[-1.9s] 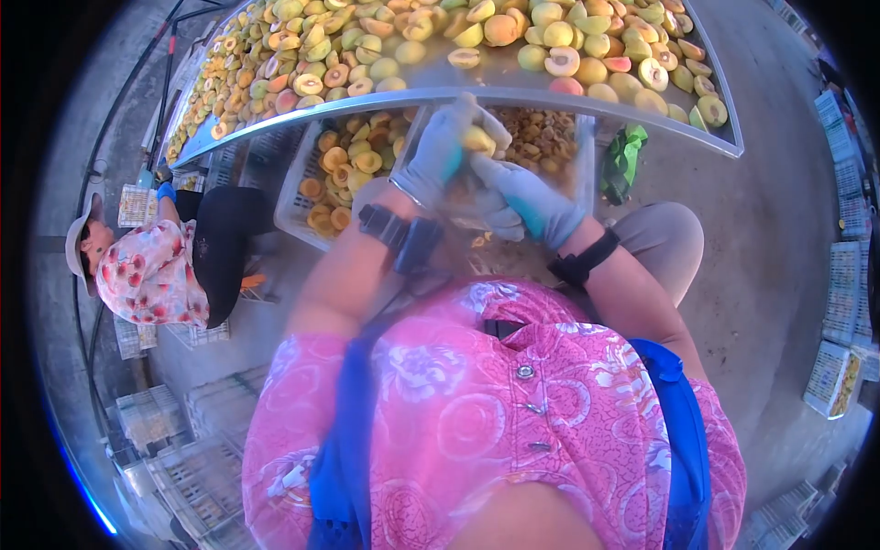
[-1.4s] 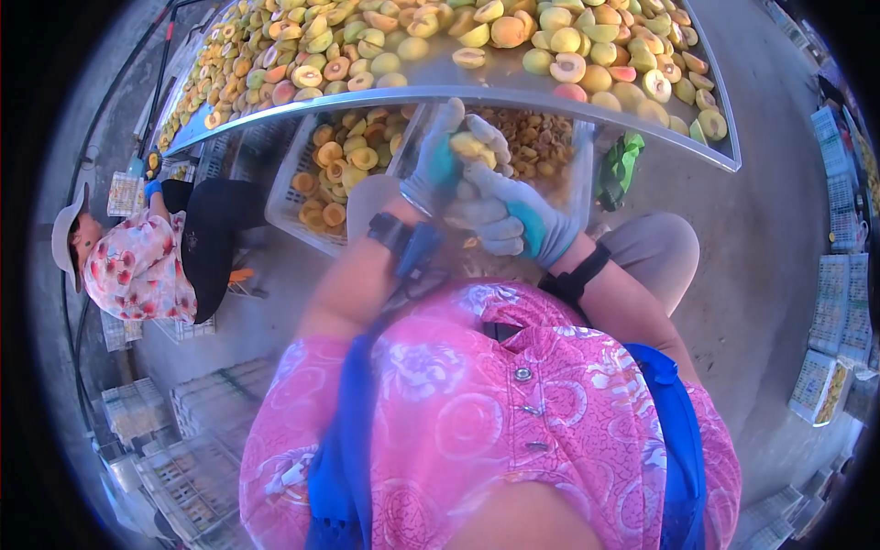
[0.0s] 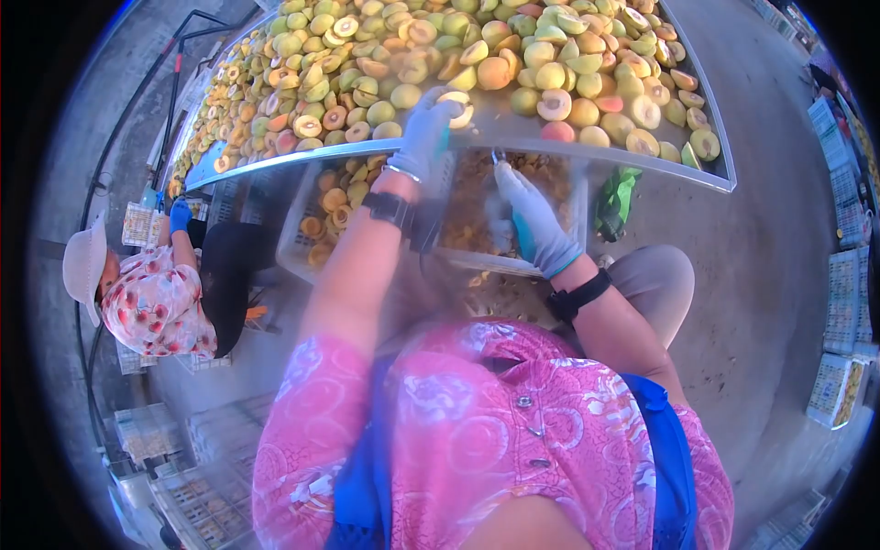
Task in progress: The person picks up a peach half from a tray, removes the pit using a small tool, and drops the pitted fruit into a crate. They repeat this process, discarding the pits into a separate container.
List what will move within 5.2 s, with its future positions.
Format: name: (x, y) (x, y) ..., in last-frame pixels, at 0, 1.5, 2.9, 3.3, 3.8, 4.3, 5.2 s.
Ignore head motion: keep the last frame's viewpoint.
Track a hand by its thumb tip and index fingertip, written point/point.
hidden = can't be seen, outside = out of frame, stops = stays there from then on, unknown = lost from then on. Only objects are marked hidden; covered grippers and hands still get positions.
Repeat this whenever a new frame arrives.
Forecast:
small metal pitting tool: (495, 158) (492, 168) hidden hidden (473, 199) hidden hidden
pale yellow peach half: (455, 109) (482, 160) (471, 180) (472, 195) (385, 183) hidden hidden
red-blushed peach half: (557, 132) (557, 132) (557, 132) (557, 132) (557, 132) (541, 126) (512, 115)
left hand: (464, 109)/(463, 97) (468, 140)/(491, 140) (441, 141)/(482, 169) (468, 157)/(488, 192) (362, 152)/(386, 153) (571, 139)/(567, 126) (520, 115)/(502, 101)
right hand: (503, 167)/(489, 183) (494, 180)/(483, 186) (475, 202)/(464, 219) (478, 212)/(469, 235) (492, 207)/(482, 234) (501, 195)/(493, 226) (520, 192)/(504, 210)

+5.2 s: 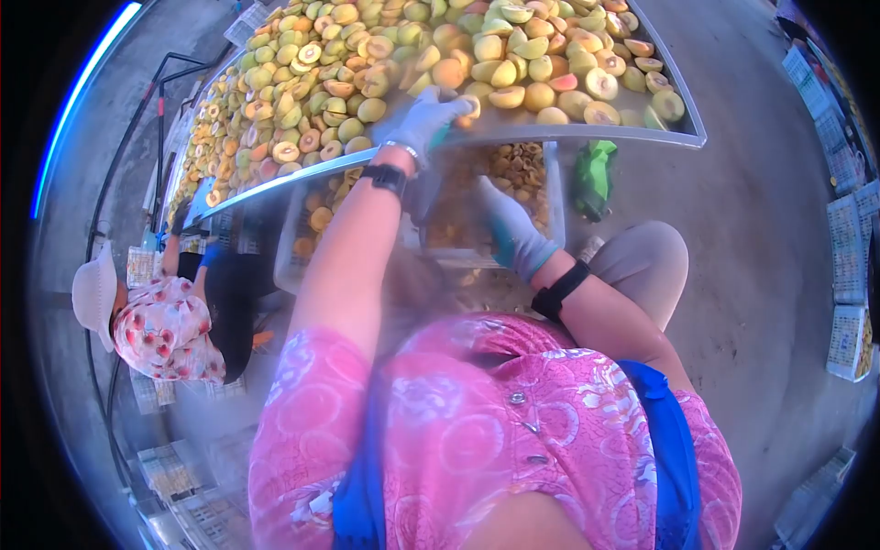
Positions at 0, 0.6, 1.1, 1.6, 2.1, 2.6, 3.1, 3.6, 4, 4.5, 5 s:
small metal pitting tool: hidden (443, 155) (440, 167) (431, 182) (422, 199) (452, 168) (476, 147) (459, 141) (448, 158) (438, 172) (444, 185)
red-blushed peach half: (466, 110) (432, 149) (432, 161) (436, 173) (417, 186) hidden hidden hidden hidden hidden hidden
yellow-green peach half: (478, 92) (478, 92) (478, 92) (478, 92) (478, 92) (478, 92) (477, 96) (442, 129) (434, 151) (431, 161) (435, 178)
left hand: (472, 107)/(456, 99) (416, 140)/(437, 128) (417, 148)/(441, 139) (407, 138)/(444, 160) (389, 150)/(427, 168) (390, 135)/(385, 122) (484, 110)/(467, 89) (415, 123)/(442, 110) (406, 138)/(432, 129) (402, 148)/(435, 141) (410, 152)/(436, 160)
right hand: (481, 180)/(469, 201) (450, 166)/(445, 183) (446, 177)/(438, 192) (443, 191)/(442, 215) (437, 199)/(431, 227) (470, 173)/(454, 196) (490, 151)/(476, 178) (464, 152)/(455, 173) (450, 170)/(446, 179) (439, 186)/(449, 187) (438, 204)/(449, 196)

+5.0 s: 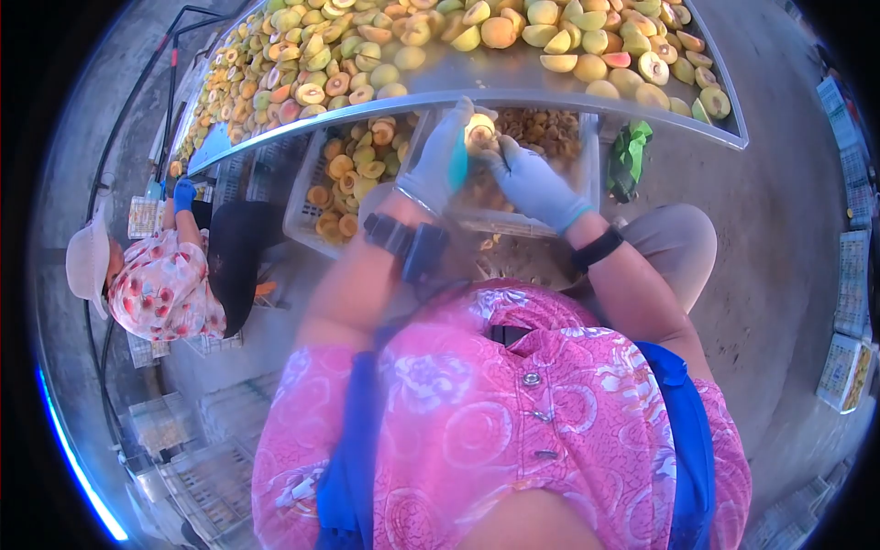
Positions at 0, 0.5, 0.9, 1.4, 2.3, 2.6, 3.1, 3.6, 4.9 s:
small metal pitting tool: (492, 140) (492, 142) (486, 135) (489, 134) (496, 133) (495, 116) (497, 103) (488, 96) (468, 122)
yellow-green peach half: (480, 132) (485, 131) (483, 125) (485, 130) (370, 140) hidden hidden hidden hidden
large yellow peach half: (466, 39) (466, 39) (466, 39) (466, 39) (466, 39) (466, 39) (477, 45) (468, 77) (468, 112)
left hand: (459, 101)/(485, 114) (472, 97)/(496, 115) (480, 99)/(501, 126) (463, 88)/(496, 118) (359, 112)/(377, 109) (435, 33)/(427, 36) (491, 46)/(479, 41) (452, 67)/(472, 56) (435, 81)/(471, 92)
right hand: (485, 158)/(495, 152) (487, 151)/(487, 163) (482, 151)/(480, 157) (484, 148)/(480, 177) (507, 141)/(494, 162) (507, 121)/(492, 142) (507, 112)/(491, 131) (491, 109)/(485, 130) (472, 126)/(463, 163)

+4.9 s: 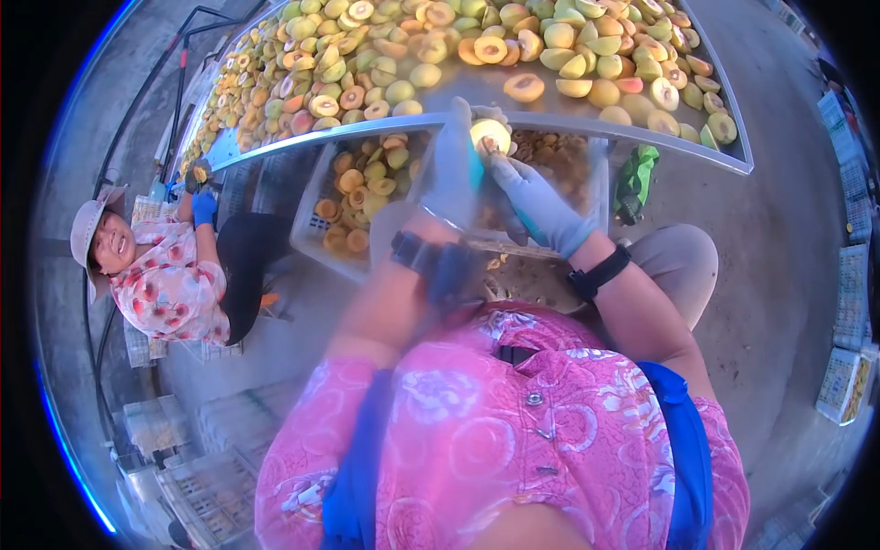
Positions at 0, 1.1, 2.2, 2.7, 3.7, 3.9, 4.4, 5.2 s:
small metal pitting tool: (491, 148) hidden (465, 171) (500, 197) hidden hidden (527, 70) (526, 71)
large yellow peach half: (490, 137) (474, 172) (422, 166) hidden hidden hidden hidden hidden
left hand: (459, 105)/(493, 117) (467, 125)/(493, 165) (385, 137)/(414, 134) (313, 204)/(312, 200) (359, 212)/(358, 199) (364, 219)/(360, 205) (355, 194)/(358, 199) (345, 193)/(343, 197)
right hand: (496, 153)/(484, 188) (474, 191)/(471, 221) (487, 175)/(471, 200) (501, 196)/(505, 214) (540, 92)/(546, 70) (523, 96)/(534, 71) (510, 93)/(531, 71) (510, 96)/(527, 65)

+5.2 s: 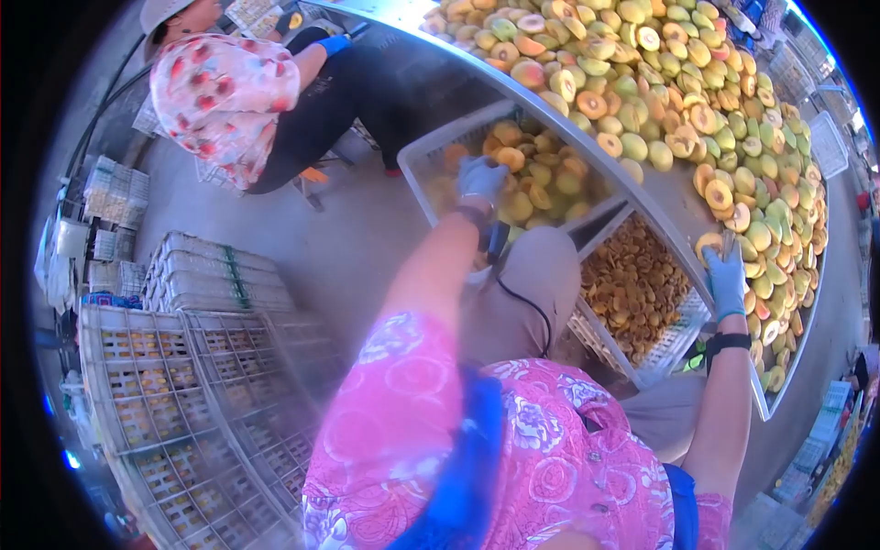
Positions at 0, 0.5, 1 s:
small metal pitting tool: (727, 243) (744, 256) (702, 297)
orange peach half: (711, 249) (720, 249) (657, 262)
left hand: (504, 171)/(495, 169) (651, 236)/(648, 229) (657, 225)/(677, 241)
right hand: (706, 250)/(729, 235) (715, 257)/(730, 239) (698, 308)/(685, 302)

